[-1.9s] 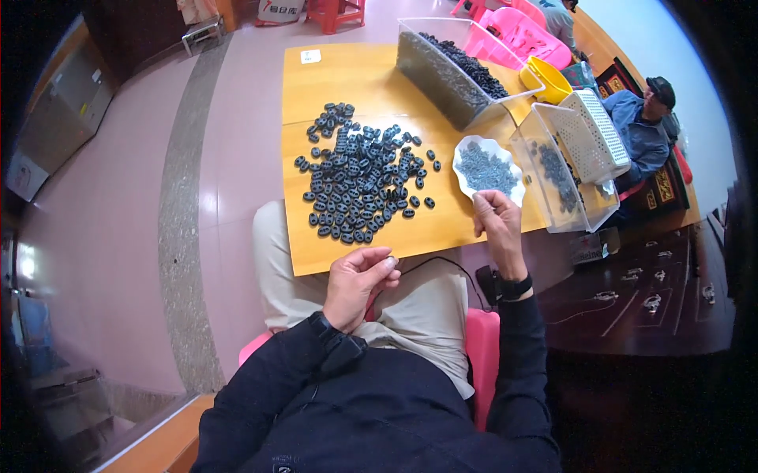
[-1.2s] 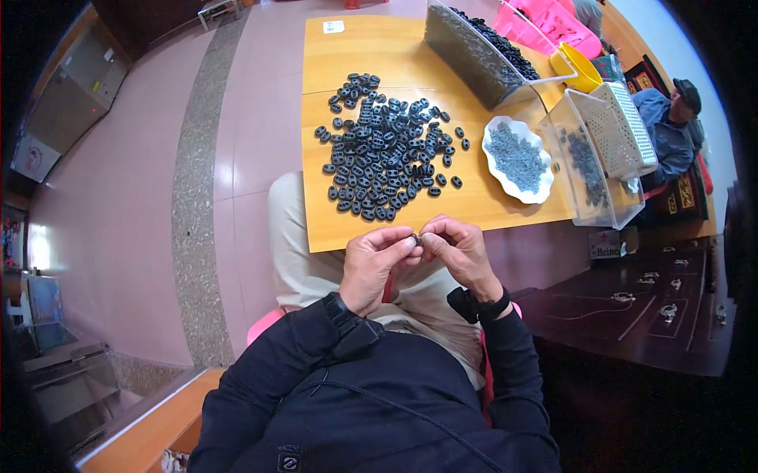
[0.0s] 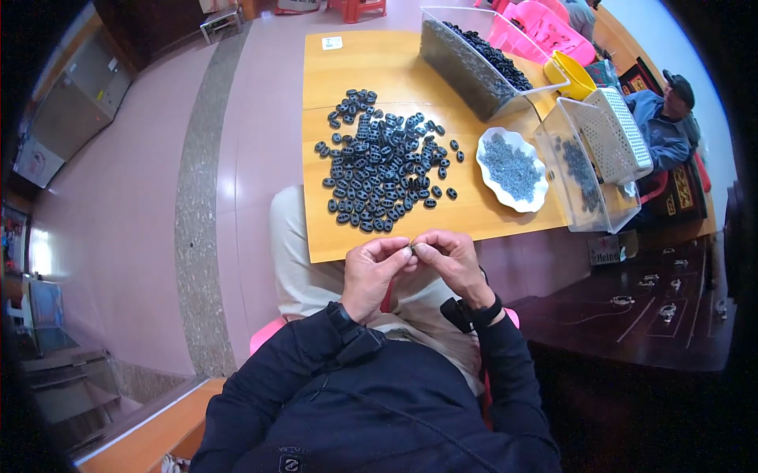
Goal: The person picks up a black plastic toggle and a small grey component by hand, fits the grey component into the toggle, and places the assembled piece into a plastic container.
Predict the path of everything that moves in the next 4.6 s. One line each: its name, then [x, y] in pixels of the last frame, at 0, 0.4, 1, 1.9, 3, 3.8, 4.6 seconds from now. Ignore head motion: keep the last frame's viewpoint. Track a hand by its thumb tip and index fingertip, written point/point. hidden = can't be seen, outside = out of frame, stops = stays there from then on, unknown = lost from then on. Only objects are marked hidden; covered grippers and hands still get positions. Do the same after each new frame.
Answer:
black oval toggle body: [451, 193] [451, 193] [451, 193] [454, 204] [419, 235] [425, 229] [435, 223]
right hand: [420, 248]/[415, 248] [421, 248]/[416, 248] [429, 241]/[424, 235] [458, 210]/[458, 205] [427, 236]/[425, 231] [435, 229]/[430, 221] [447, 224]/[440, 220]

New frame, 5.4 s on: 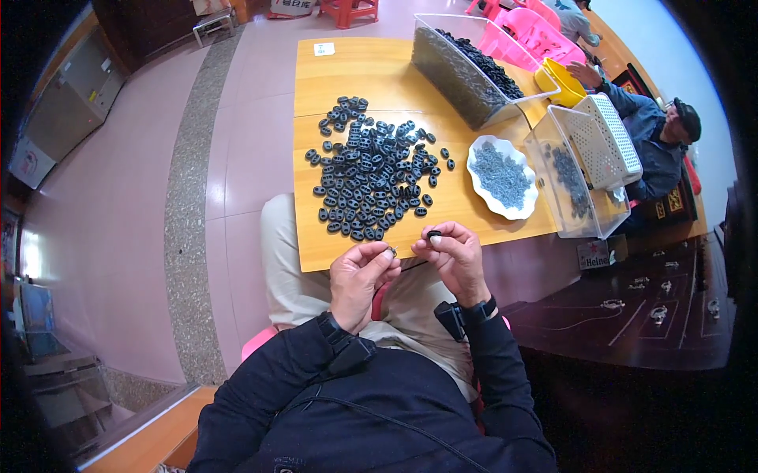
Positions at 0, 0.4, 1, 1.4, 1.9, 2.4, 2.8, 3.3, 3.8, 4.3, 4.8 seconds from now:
black oval toggle body: [434, 235] [429, 228] [418, 236] [411, 244] [407, 248] [407, 248] [405, 251] [406, 253] [403, 255] [400, 249] hidden
left hand: [385, 252]/[386, 246] [385, 253]/[386, 246] [385, 254]/[387, 247] [388, 256]/[389, 248] [390, 257]/[391, 250] [391, 258]/[392, 251] [392, 258]/[394, 250] [397, 259]/[397, 252] [398, 260]/[399, 254] [394, 253]/[396, 246] [387, 254]/[390, 249]
right hand: [437, 235]/[433, 230] [435, 231]/[428, 219] [422, 244]/[418, 227] [416, 252]/[412, 236] [413, 256]/[408, 239] [413, 255]/[407, 239] [411, 259]/[404, 242] [413, 262]/[405, 246] [412, 266]/[402, 250] [409, 256]/[398, 244] [503, 211]/[502, 198]

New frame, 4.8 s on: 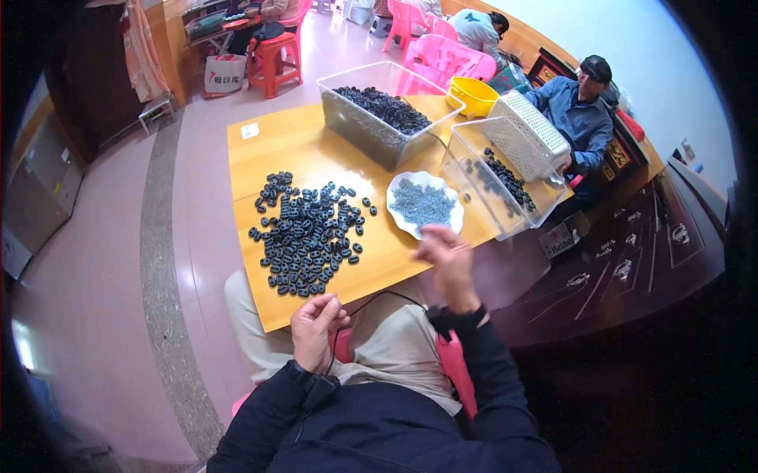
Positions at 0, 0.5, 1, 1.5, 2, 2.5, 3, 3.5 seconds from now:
right hand: [427, 237]/[424, 225] [468, 207]/[465, 202] [372, 235]/[372, 226] [370, 244]/[367, 237] [360, 236]/[361, 230] [369, 239]/[368, 236] [352, 230]/[352, 221] [349, 232]/[353, 230]

